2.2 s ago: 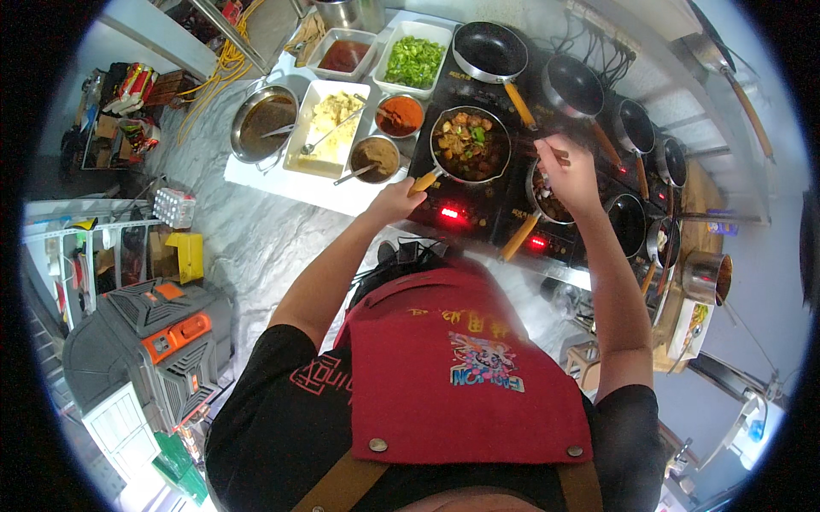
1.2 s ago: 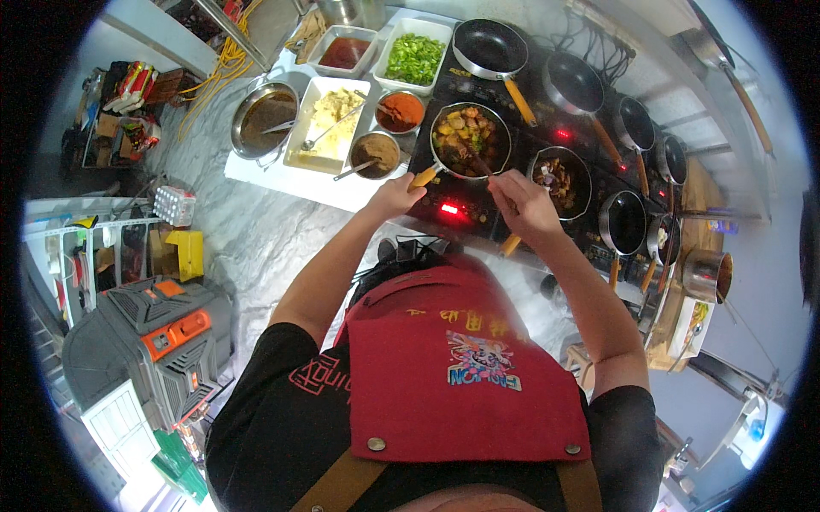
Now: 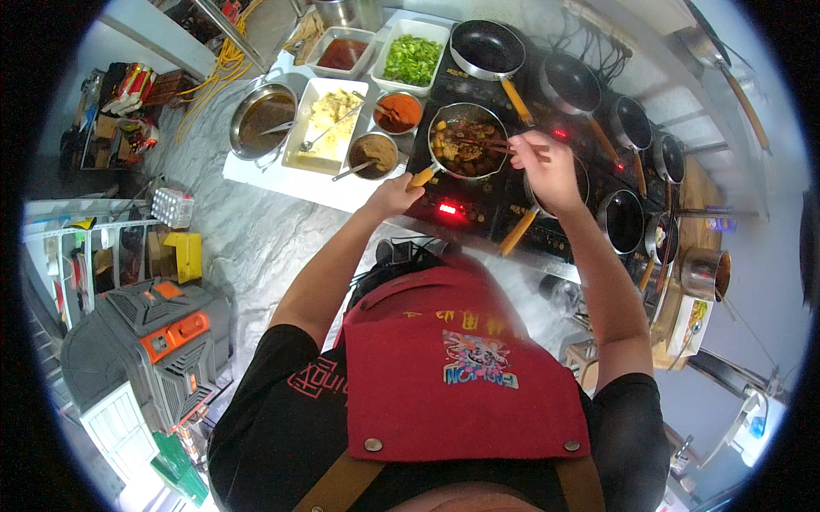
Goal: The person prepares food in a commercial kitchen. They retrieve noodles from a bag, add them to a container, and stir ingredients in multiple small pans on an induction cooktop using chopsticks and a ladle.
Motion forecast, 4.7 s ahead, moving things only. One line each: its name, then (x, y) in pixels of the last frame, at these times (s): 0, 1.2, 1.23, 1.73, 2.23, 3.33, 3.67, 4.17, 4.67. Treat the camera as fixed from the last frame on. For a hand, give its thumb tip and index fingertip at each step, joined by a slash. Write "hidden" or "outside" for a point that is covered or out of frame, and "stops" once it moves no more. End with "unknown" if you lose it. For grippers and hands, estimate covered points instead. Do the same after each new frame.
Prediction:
pair of long brown chopsticks: (500, 145) (543, 143) (543, 141) (507, 145) (518, 123) (530, 131) (512, 124) (524, 150) (529, 154)
right hand: (519, 139)/(517, 145) (558, 133)/(556, 143) (557, 130)/(555, 140) (533, 133)/(529, 142) (530, 110)/(531, 119) (548, 119)/(542, 128) (533, 106)/(529, 117) (542, 133)/(536, 145) (561, 131)/(550, 143)

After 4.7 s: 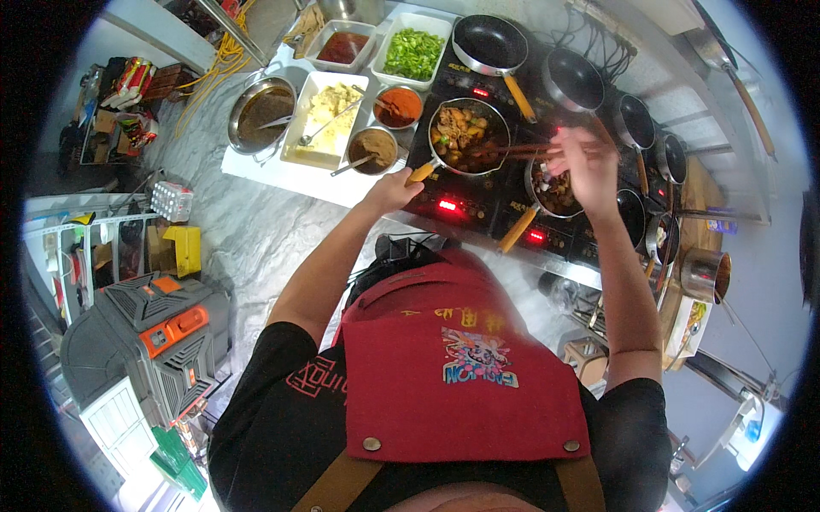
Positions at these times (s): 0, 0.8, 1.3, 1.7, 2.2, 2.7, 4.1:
pair of long brown chopsticks: (532, 151) (517, 130) (512, 129) (513, 119) (525, 112) (528, 120) (527, 129)
right hand: (564, 129)/(553, 140) (544, 122)/(541, 130) (545, 110)/(536, 119) (542, 104)/(535, 116) (542, 99)/(540, 110) (544, 109)/(544, 119) (534, 127)/(536, 130)

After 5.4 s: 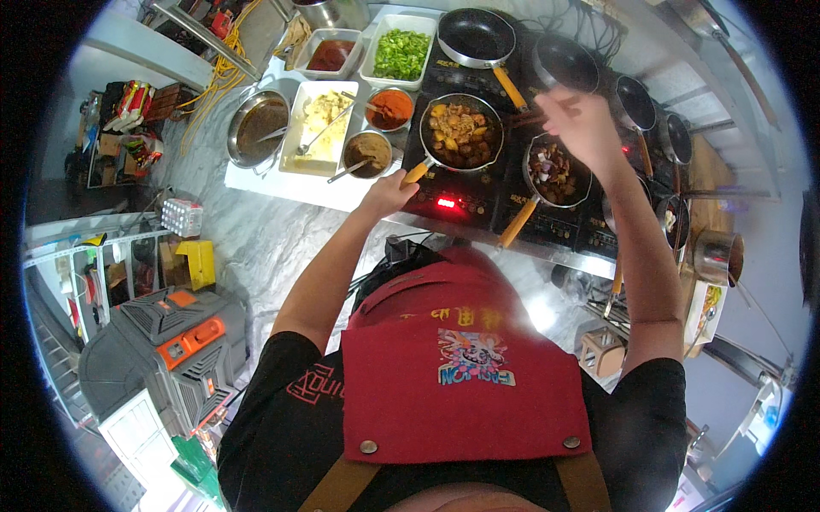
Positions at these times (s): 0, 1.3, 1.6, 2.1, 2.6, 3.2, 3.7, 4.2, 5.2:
pair of long brown chopsticks: (530, 118) (551, 149) (555, 156) (590, 170) (566, 159) (478, 169) (503, 172) stops
wooden-handled saucepan of brown sauce: (692, 15) (692, 15) (692, 15) (692, 15) (692, 15) (692, 15) (692, 15) (698, 5) (713, 25)
left hand: (416, 186)/(403, 182) (420, 182)/(409, 179) (424, 186)/(413, 182) (419, 192)/(406, 190) (402, 186)/(399, 189) (363, 163)/(374, 187) (694, 118)/(681, 100) (742, 47)/(734, 56) (736, 64)/(734, 66)
right hand: (543, 97)/(546, 110) (607, 163)/(597, 162) (612, 171)/(599, 166) (618, 170)/(606, 168) (619, 190)/(610, 184) (481, 206)/(471, 173) (560, 235)/(558, 217) (619, 275)/(622, 264) (650, 273)/(656, 262)

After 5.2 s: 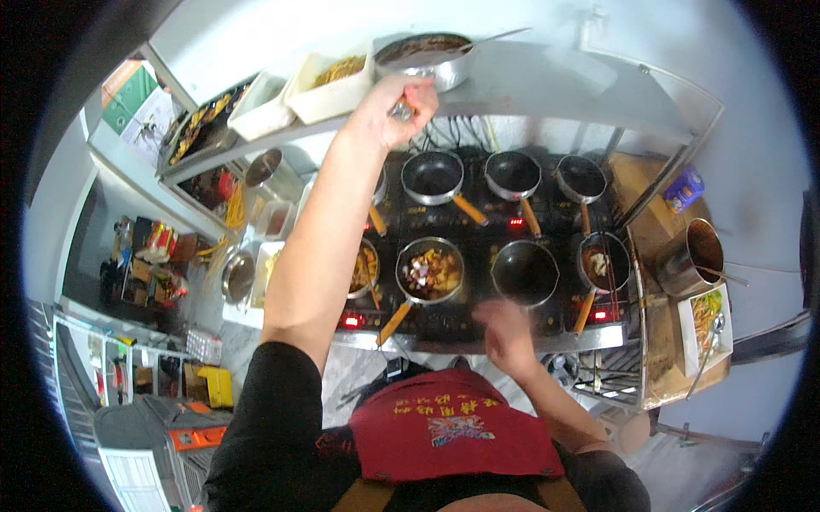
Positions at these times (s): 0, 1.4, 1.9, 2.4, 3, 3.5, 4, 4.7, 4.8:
wooden-handled saucepan of brown sauce: (424, 61) hidden (428, 72) (408, 86) (332, 176) (272, 254) (272, 287) (281, 282) (282, 280)
slotted metal ladle: (493, 37) (493, 37) (493, 37) (493, 37) (493, 37) (399, 213) (342, 240) stops
left hand: (426, 78)/(421, 84) (415, 65)/(401, 70) (404, 80)/(402, 82) (390, 114)/(377, 122) (289, 256)/(306, 253) (249, 343)/(262, 331) (262, 362)/(270, 349) (270, 355)/(278, 342) (271, 353)/(280, 340)
right hand: (494, 329)/(481, 314) (483, 333)/(467, 321) (462, 339)/(446, 326) (482, 316)/(468, 304) (432, 224)/(481, 171) (317, 247)/(321, 248) (275, 262)/(278, 266) (294, 247)/(298, 254) (298, 243)/(302, 251)

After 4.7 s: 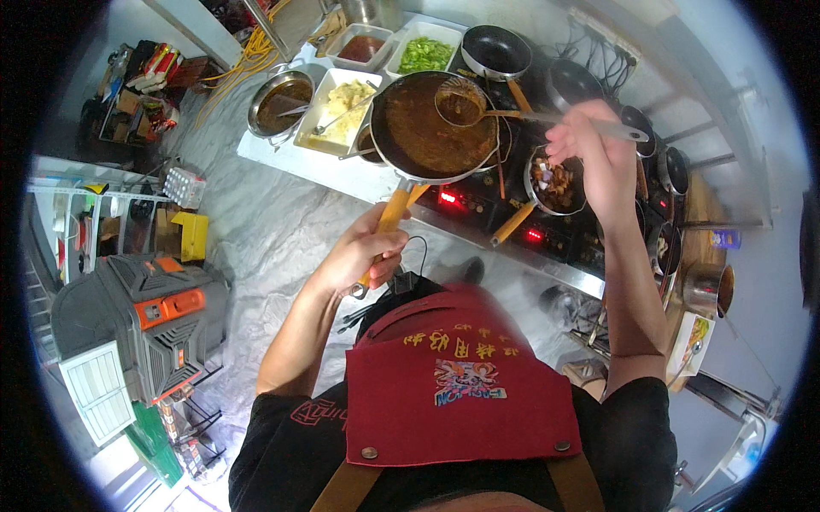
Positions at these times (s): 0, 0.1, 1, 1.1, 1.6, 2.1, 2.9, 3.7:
wooden-handled saucepan of brown sauce: (434, 127) (432, 124) (401, 113) (401, 114) (405, 122) (457, 131) (667, 170) (774, 164)
slotted metal ladle: (532, 116) (532, 114) (508, 138) (506, 138) (551, 127) (533, 134) (692, 213) hidden
left hand: (406, 238)/(411, 216) (403, 233)/(409, 212) (378, 217)/(382, 202) (379, 219)/(382, 203) (382, 230)/(385, 212) (417, 247)/(421, 223) (609, 257)/(601, 233) (753, 174)/(743, 177)
right hand: (576, 112)/(564, 121) (579, 110)/(566, 119) (516, 146)/(517, 147) (514, 152)/(513, 150) (580, 134)/(572, 134) (566, 147)/(555, 146) (691, 229)/(693, 204) (642, 251)/(644, 246)

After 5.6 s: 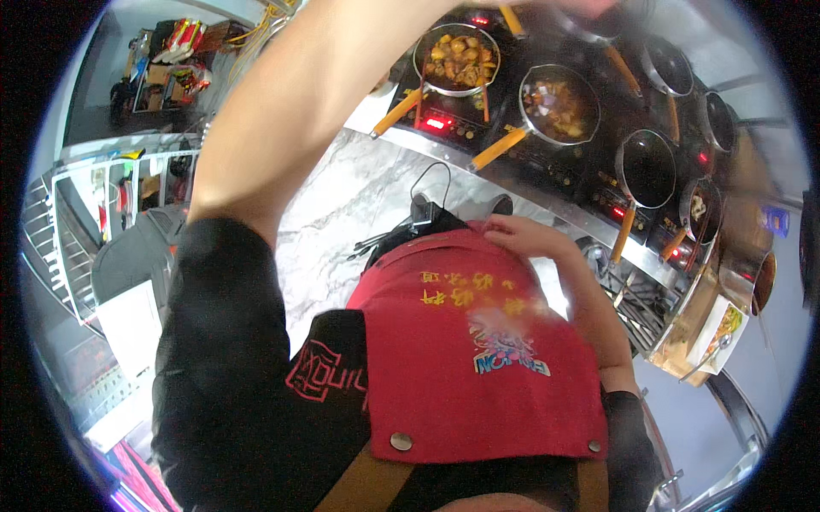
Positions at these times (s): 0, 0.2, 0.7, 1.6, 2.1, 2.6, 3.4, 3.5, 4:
right hand: (484, 238)/(482, 233) (484, 237)/(485, 234) (437, 233)/(438, 229) (414, 225)/(421, 226) (500, 260)/(503, 264) (471, 270)/(476, 276) (473, 277)/(475, 284) (472, 277)/(475, 285) (478, 261)/(480, 266)

